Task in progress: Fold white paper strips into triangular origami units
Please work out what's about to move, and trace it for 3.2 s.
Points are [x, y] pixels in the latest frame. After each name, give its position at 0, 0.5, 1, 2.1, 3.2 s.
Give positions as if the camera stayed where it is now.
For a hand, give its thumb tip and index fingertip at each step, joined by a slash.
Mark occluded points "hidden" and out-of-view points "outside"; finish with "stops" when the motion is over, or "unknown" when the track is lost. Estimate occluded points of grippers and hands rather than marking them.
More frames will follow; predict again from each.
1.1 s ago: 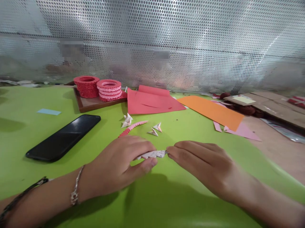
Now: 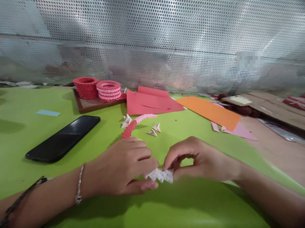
red, pink and white origami chain: [127, 133] [123, 127] [108, 115] [106, 112] [126, 120]
white triangular origami unit: [157, 128] [157, 128] hidden [160, 129] [169, 131]
left hand: [161, 183]/[146, 175] [155, 171]/[143, 164] [143, 141]/[136, 139] [135, 128]/[133, 130] [146, 151]/[147, 144]
right hand: [173, 181]/[164, 174] [170, 159]/[162, 152] [157, 129]/[151, 116] [158, 130]/[155, 133] [164, 135]/[159, 134]

